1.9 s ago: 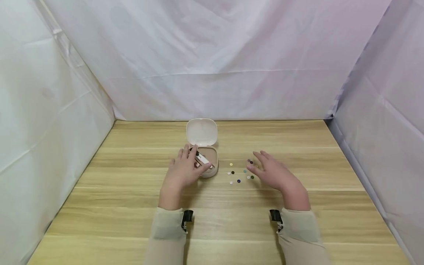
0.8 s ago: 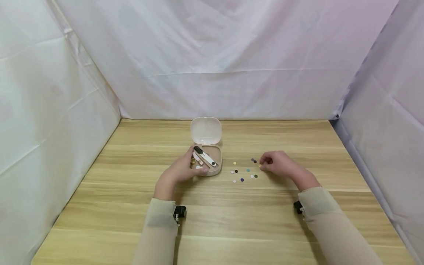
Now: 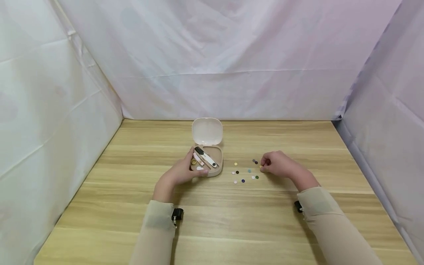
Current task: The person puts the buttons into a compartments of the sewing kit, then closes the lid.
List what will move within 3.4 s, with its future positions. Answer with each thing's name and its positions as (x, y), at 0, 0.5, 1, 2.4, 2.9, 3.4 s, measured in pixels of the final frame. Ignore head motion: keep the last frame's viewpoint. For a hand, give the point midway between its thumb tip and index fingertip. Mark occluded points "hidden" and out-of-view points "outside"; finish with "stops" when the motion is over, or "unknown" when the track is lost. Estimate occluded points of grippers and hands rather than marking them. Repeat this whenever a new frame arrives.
yellow button: (261, 167) (260, 168) (261, 168) (260, 170) (257, 165) (240, 157)
right hand: (263, 170) (263, 170) (262, 170) (263, 173) (261, 169) (242, 158)

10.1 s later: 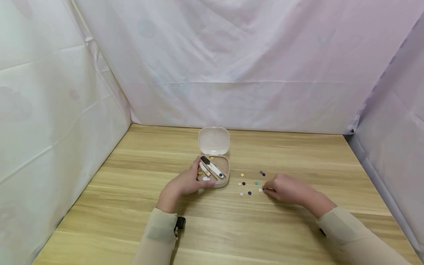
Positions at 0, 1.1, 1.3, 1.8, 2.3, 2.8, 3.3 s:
dark green button: (264, 189) (247, 168) (239, 164) (220, 158) (215, 159) stops
right hand: (267, 195) (249, 170) (240, 165) (222, 161) (215, 162) (216, 162) (221, 159)

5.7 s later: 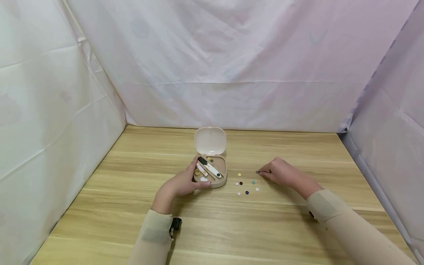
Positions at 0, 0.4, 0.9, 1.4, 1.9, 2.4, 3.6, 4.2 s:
dark navy button: (260, 174) (260, 173) (259, 172) (254, 168) (244, 163) (230, 158) (213, 157) (213, 159)
right hand: (261, 175) (261, 174) (261, 175) (256, 171) (245, 165) (231, 159) (212, 160) (213, 161)

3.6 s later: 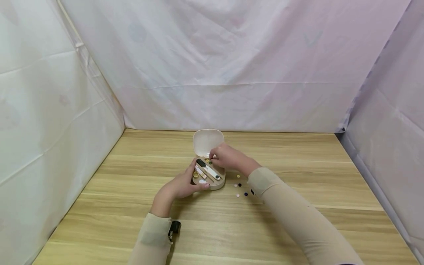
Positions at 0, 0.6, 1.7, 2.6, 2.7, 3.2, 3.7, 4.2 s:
right hand: (211, 162) (211, 163) (229, 159) (256, 176) (257, 177) (257, 177) (258, 177) (255, 175)

